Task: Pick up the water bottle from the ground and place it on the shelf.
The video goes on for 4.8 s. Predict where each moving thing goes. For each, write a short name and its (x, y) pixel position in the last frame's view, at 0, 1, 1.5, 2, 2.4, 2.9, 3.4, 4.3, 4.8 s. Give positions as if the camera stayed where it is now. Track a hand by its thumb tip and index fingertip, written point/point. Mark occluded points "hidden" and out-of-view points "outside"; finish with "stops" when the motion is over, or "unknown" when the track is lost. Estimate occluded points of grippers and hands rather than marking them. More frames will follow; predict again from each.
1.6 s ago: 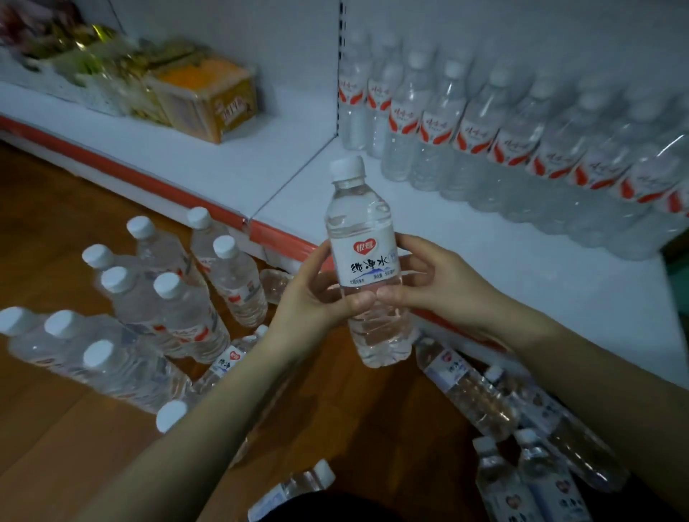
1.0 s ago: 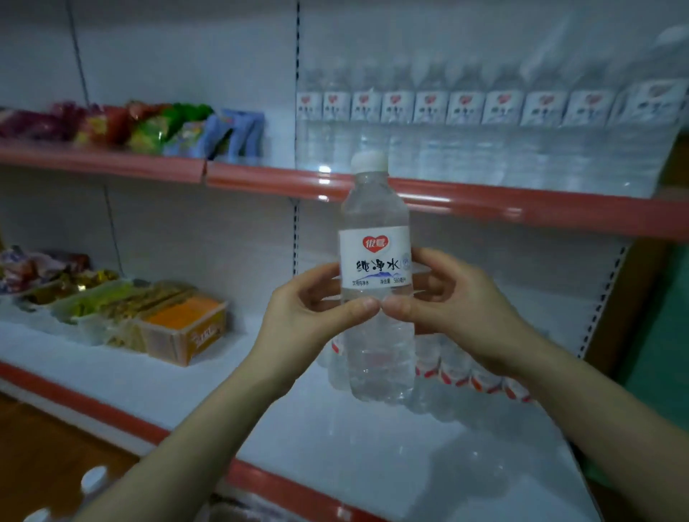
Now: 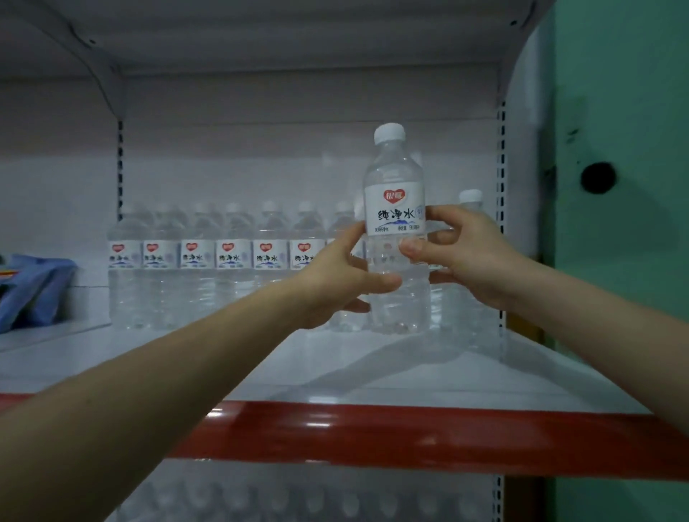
clear water bottle with red heart label: (395, 231) (424, 270) (428, 270) stops
left hand: (402, 283)/(389, 224) (426, 305)/(420, 280) (431, 304)/(416, 297) (427, 300)/(412, 304) (410, 272)/(401, 285) outside outside unknown
right hand: (395, 239)/(408, 207) (428, 302)/(448, 313) (438, 301)/(454, 308) (439, 302)/(452, 312) (406, 279)/(409, 278) outside unknown

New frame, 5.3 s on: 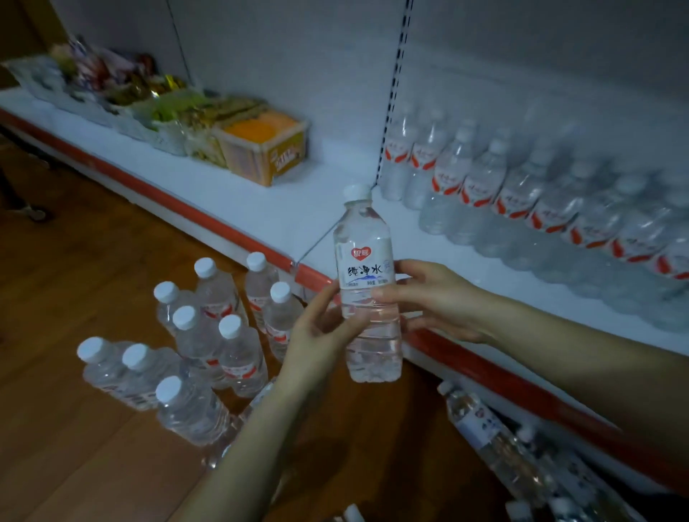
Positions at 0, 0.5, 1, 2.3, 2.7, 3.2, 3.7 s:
clear water bottle with red heart label: (367, 285) (571, 2) hidden hidden hidden outside outside
left hand: (371, 315)/(355, 275) (495, 121)/(471, 48) unknown
right hand: (368, 294)/(365, 272) (513, 121)/(532, 29) unknown

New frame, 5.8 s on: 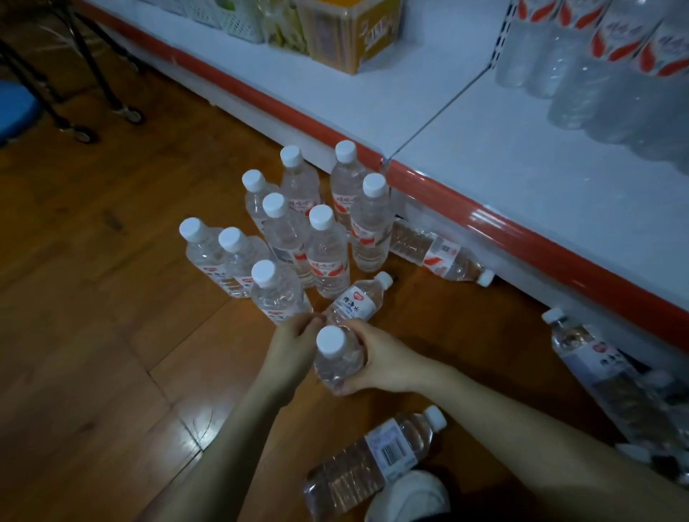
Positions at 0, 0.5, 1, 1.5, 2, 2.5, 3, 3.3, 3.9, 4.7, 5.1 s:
clear water bottle with red heart label: (339, 361) (374, 343) (405, 296) (460, 194) outside hidden hidden hidden hidden hidden hidden
right hand: (339, 379)/(334, 328) (379, 340)/(371, 313) (415, 260)/(400, 263) (483, 201)/(452, 170) outside unknown

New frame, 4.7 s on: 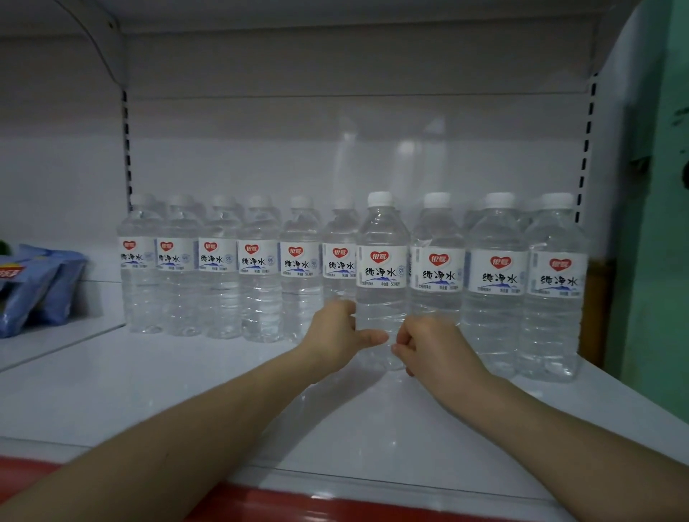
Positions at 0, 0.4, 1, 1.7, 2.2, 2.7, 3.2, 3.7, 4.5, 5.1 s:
clear water bottle with red heart label: hidden hidden hidden hidden hidden hidden hidden hidden (230, 289) (316, 289)
left hand: (387, 335)/(379, 321) (378, 320)/(356, 318) outside unknown
right hand: (393, 338)/(396, 343) (390, 334)/(398, 346) outside unknown

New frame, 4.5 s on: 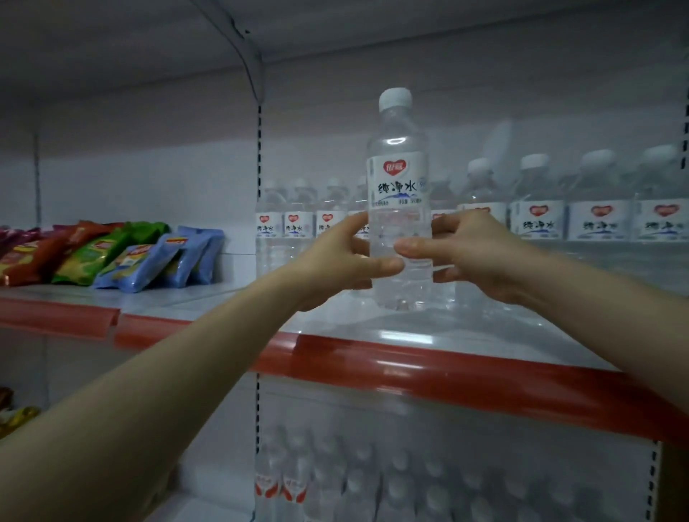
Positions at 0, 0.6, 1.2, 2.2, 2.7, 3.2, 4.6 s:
clear water bottle with red heart label: (399, 201) (432, 237) (434, 241) (431, 225) stops
left hand: (400, 263)/(396, 218) (435, 277)/(432, 243) (438, 278)/(433, 270) (342, 288)/(356, 293) outside unknown
right hand: (391, 246)/(398, 237) (429, 267)/(423, 259) (439, 270)/(451, 284) (345, 309)/(341, 311) outside unknown

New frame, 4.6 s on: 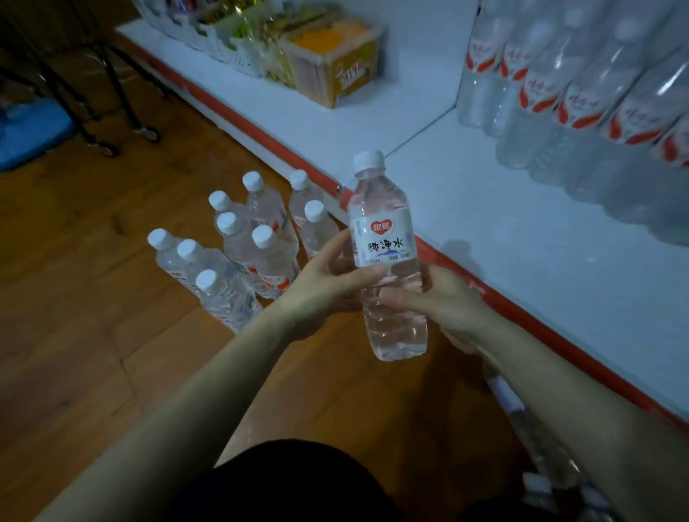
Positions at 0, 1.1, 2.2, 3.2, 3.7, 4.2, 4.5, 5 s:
left hand: (386, 270)/(378, 229) outside unknown
right hand: (378, 295)/(370, 266) outside unknown

